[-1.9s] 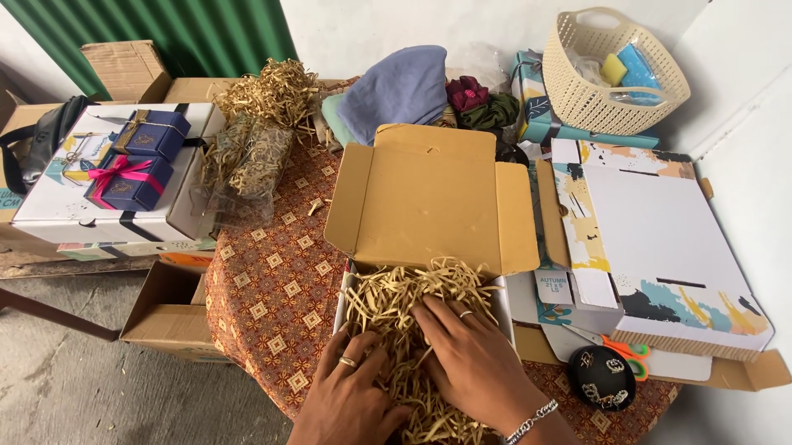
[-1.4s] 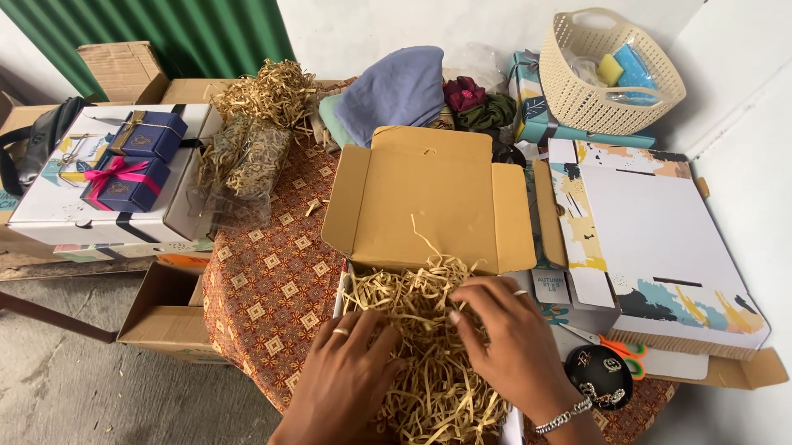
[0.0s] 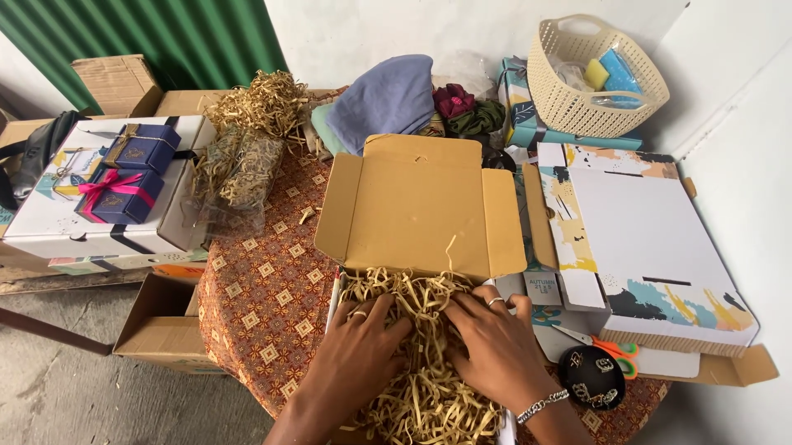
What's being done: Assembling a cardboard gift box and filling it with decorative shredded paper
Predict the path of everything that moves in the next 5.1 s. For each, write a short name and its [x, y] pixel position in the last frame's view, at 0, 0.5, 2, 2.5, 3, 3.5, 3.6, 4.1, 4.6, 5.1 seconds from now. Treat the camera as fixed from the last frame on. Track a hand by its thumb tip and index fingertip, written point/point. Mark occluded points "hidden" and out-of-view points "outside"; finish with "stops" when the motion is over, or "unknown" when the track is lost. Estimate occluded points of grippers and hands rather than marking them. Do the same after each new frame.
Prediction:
left hand: [402, 363]/[404, 328] [405, 376]/[399, 363] [398, 434]/[397, 417] outside/[392, 430] [365, 407]/[354, 419] [371, 424]/[374, 421] [367, 422]/[362, 426] [339, 378]/[358, 382] [385, 424]/[377, 394] [399, 385]/[408, 312]
right hand: [448, 345]/[438, 306] [468, 370]/[467, 365] [425, 438]/[424, 423] [455, 435]/[437, 410] [473, 422]/[467, 421] [459, 428]/[467, 429] [460, 430]/[470, 428] [480, 400]/[454, 398] [462, 430]/[443, 372] [432, 406]/[412, 331]

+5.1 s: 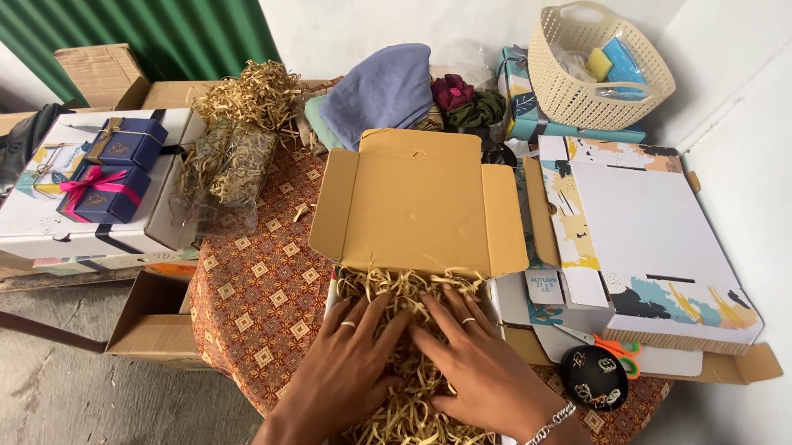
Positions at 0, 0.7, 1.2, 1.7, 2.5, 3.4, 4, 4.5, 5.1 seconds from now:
open cardboard gift box: [413, 286] [413, 286] [413, 286] [413, 286] [413, 286] [413, 291] [413, 290] [428, 283] [507, 224]
bunch of tan shredded paper: [411, 356] [411, 353] [409, 359] [414, 361] [415, 365] [415, 365] [415, 365] [432, 363] [514, 302]
left hand: [399, 384]/[408, 311] [410, 390]/[411, 312] [400, 387]/[413, 326] [387, 345]/[395, 294] [395, 362]/[398, 317] [347, 325]/[328, 281] [347, 327]/[328, 283] [360, 322]/[336, 278] [447, 269]/[411, 212]
right hand: [433, 406]/[412, 330] [413, 383]/[422, 311] [416, 394]/[416, 324] [425, 357]/[449, 287] [461, 376]/[455, 319] [494, 387]/[505, 330] [487, 384]/[505, 331] [515, 385]/[528, 326] [608, 329]/[619, 272]

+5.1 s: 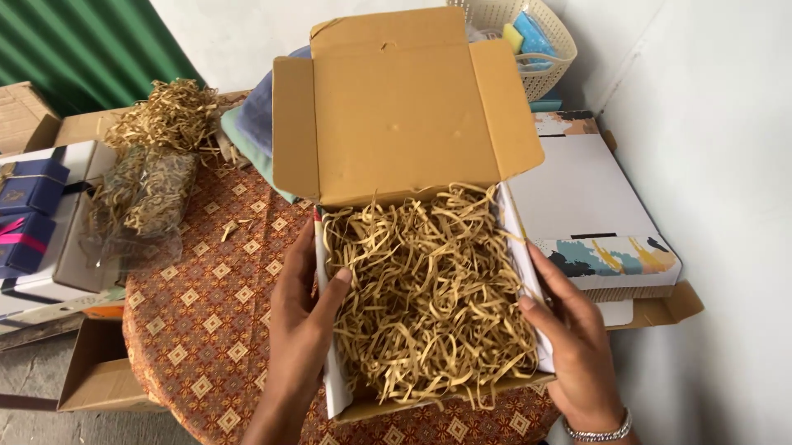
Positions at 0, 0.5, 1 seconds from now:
open cardboard gift box: [415, 216] [499, 151] [555, 120]
bunch of tan shredded paper: [427, 293] [510, 223] [564, 186]
left hand: [347, 274]/[312, 221] [439, 199]/[407, 152] [499, 164]/[474, 117]
right hand: [520, 304]/[529, 246] [599, 235]/[608, 190] [653, 195]/[653, 162]

